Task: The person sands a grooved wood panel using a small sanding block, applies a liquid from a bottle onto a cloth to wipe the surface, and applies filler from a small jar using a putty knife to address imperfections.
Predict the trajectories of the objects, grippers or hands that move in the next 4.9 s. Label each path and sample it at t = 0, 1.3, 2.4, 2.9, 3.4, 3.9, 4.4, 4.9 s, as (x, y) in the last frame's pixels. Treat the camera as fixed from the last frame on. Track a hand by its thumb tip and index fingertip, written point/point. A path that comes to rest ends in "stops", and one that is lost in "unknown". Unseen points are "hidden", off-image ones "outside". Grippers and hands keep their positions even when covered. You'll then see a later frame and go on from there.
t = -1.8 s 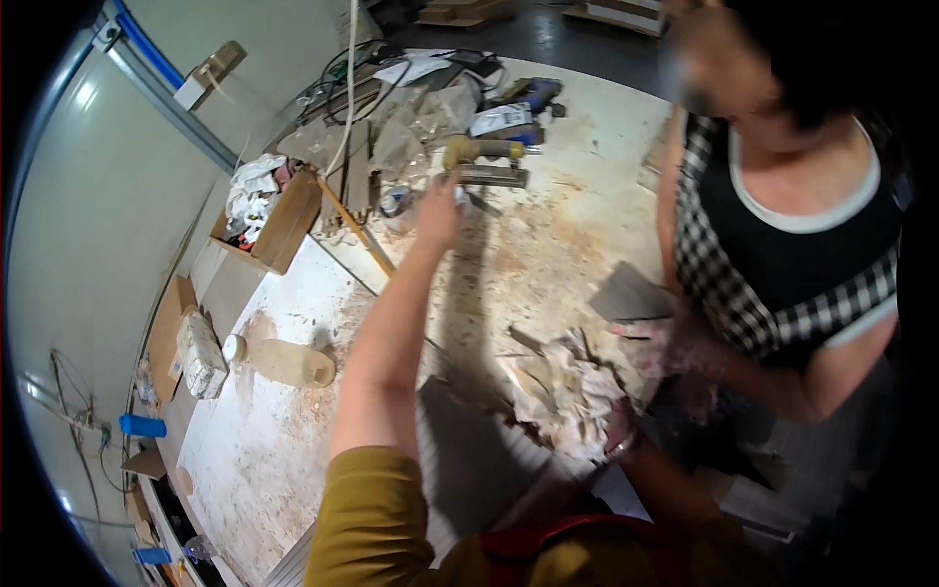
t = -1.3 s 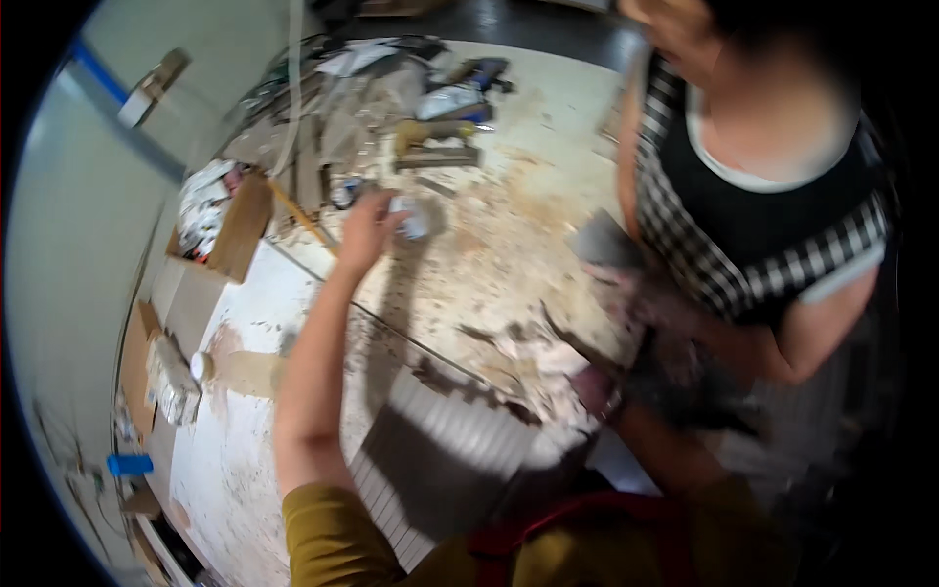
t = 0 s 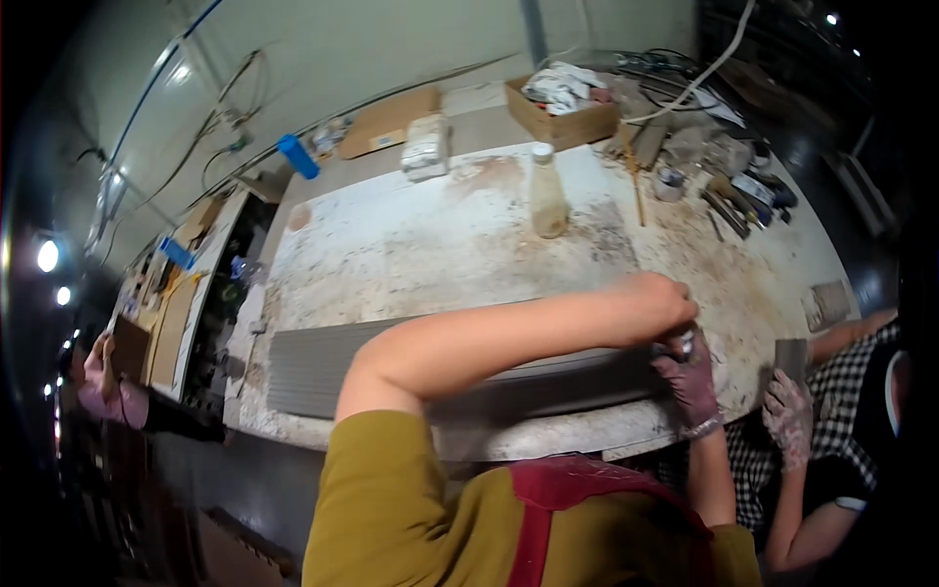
small filler jar: (682, 343) (737, 360) (731, 305) (736, 313) (732, 315) (734, 320) (734, 310) (742, 307)
left hand: (672, 343)/(674, 320) (683, 289)/(693, 266) (658, 223)/(663, 209) (681, 261)/(687, 250) (560, 268)/(561, 263) (532, 308)/(537, 306) (538, 307)/(541, 305) (541, 306)/(545, 301)
right hand: (651, 360)/(670, 321) (726, 364)/(749, 345) (719, 311)/(738, 289) (723, 318)/(742, 304) (721, 323)/(740, 306) (724, 327)/(743, 307) (725, 320)/(742, 304) (700, 373)/(719, 345)

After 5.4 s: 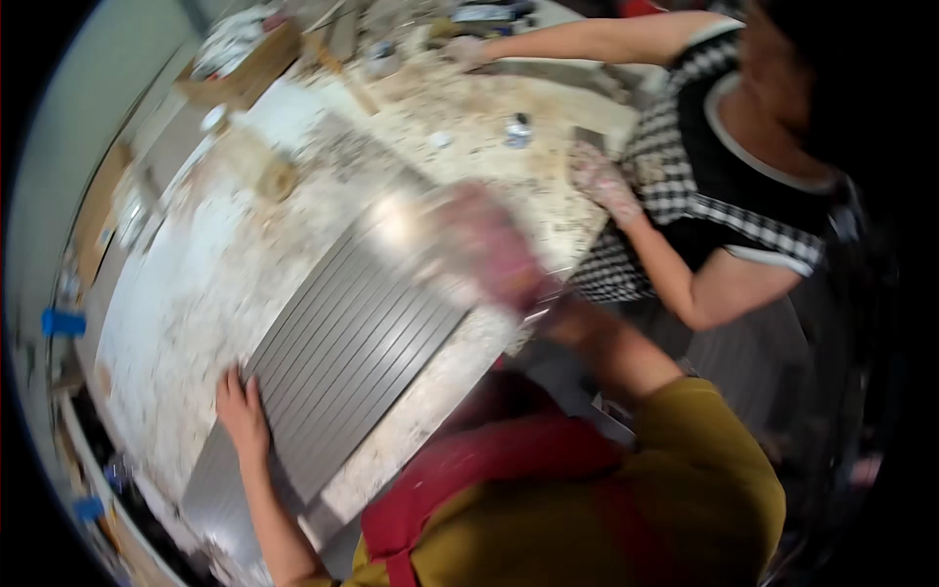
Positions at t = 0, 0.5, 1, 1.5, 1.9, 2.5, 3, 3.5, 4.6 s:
stained white cloth: (423, 238) (387, 171) (373, 178) (312, 384) (293, 437) (325, 350) (317, 296) (393, 167) (353, 212)
left hand: (247, 380)/(231, 365) (256, 373)/(246, 361) (258, 374)/(244, 363) (254, 370)/(243, 355) (238, 396)/(224, 382) (248, 429)/(224, 416) (245, 406)/(224, 395) (252, 406)/(227, 396) (248, 378)/(232, 367)
right hand: (437, 251)/(430, 223) (395, 177)/(397, 164) (388, 176)/(383, 160) (345, 384)/(322, 374) (322, 453)/(300, 440) (344, 411)/(309, 374) (341, 331)/(337, 320) (386, 209)/(372, 187) (366, 256)/(359, 231)

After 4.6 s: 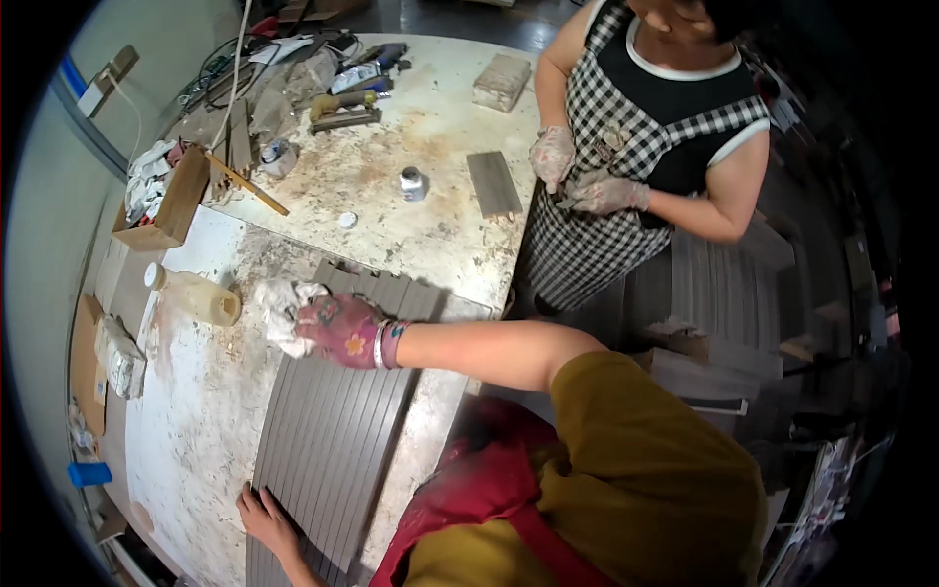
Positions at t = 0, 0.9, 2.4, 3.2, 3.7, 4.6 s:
stained white cloth: (291, 314) (289, 351) (292, 250) (276, 401) (275, 403) (328, 317)
left hand: (260, 491)/(244, 484) (279, 438)/(281, 448) (225, 354)/(228, 340) (199, 343)/(205, 375) (219, 405)/(235, 385) (216, 288)/(180, 284)
right hand: (319, 350)/(305, 329) (311, 366)/(315, 357) (316, 215)/(304, 222) (286, 358)/(260, 357) (274, 374)/(269, 375) (342, 300)/(318, 312)

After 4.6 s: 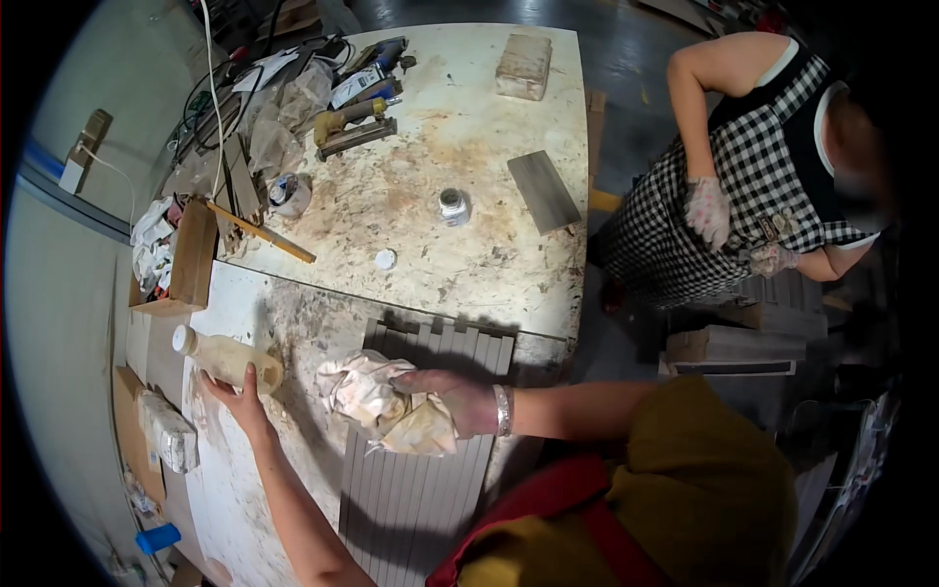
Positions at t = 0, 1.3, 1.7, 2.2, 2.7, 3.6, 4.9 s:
stained white cloth: (384, 401) (382, 466) (317, 479) (493, 354) (350, 363) (368, 369) (400, 431)
plastic bottle with white cap: (232, 361) (308, 560) (242, 485) (208, 433) stops
left hand: (246, 366)/(205, 365) (291, 555)/(289, 528) (268, 495)/(217, 472) (228, 433)/(202, 432) (364, 553)/(332, 544) (362, 560)/(329, 553) (352, 558)/(324, 550)
right hand: (397, 380)/(372, 395) (380, 428)/(348, 450) (310, 433)/(285, 453) (541, 314)/(483, 313) (376, 391)/(363, 365) (365, 381)/(352, 352) (420, 438)/(410, 403)

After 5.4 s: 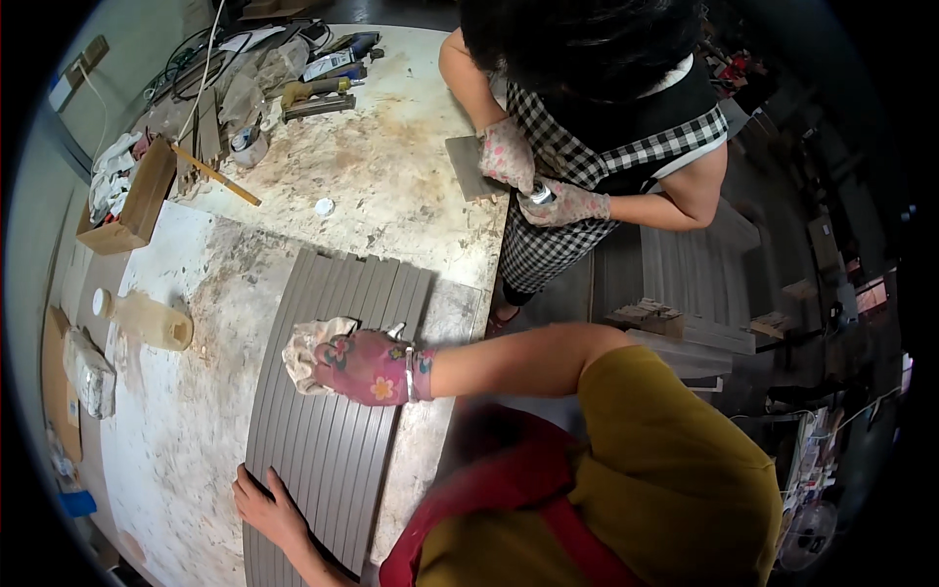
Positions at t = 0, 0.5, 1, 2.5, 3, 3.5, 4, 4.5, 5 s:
stained white cloth: (317, 354) (311, 371) (308, 377) (303, 382) (306, 377) (311, 372) stops
right hand: (347, 377)/(335, 368) (337, 398)/(334, 390) (330, 404)/(322, 396) (315, 413)/(316, 397) (322, 402)/(321, 393) (331, 397)/(318, 390) (336, 397)/(322, 387) (335, 392)/(330, 383) (335, 398)/(330, 385)

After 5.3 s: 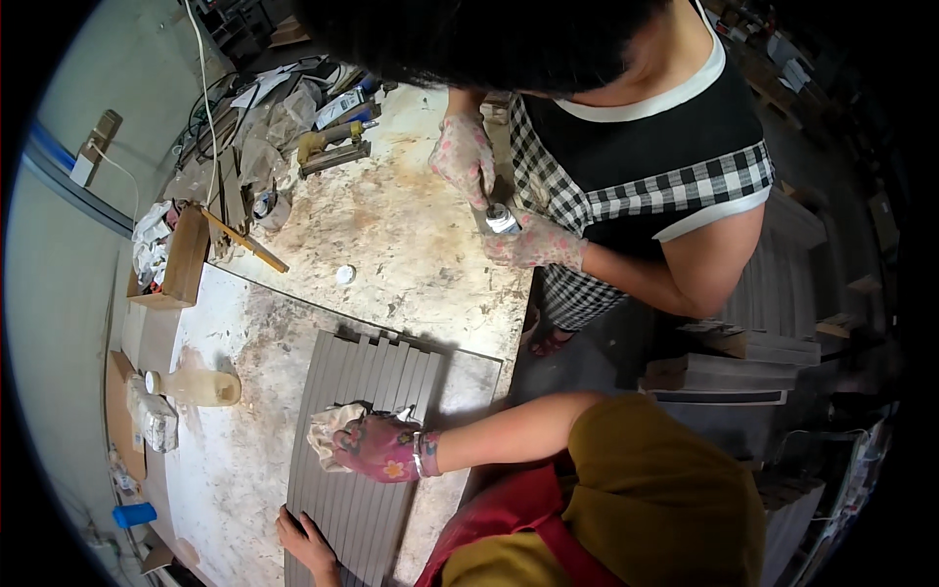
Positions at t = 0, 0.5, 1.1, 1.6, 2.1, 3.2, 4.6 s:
stained white cloth: (336, 434) (337, 436) (336, 437) (337, 437) (337, 438) (325, 406) (319, 362)
left hand: (299, 517)/(283, 510) (301, 517)/(283, 511) (300, 517)/(284, 511) (300, 517)/(283, 511) (302, 517)/(284, 512) (308, 508)/(290, 498) (309, 534)/(295, 527)
right hand: (357, 459)/(356, 449) (364, 459)/(357, 449) (359, 459)/(354, 447) (361, 457)/(359, 448) (356, 457)/(362, 456) (325, 425)/(313, 410) (318, 396)/(313, 378)

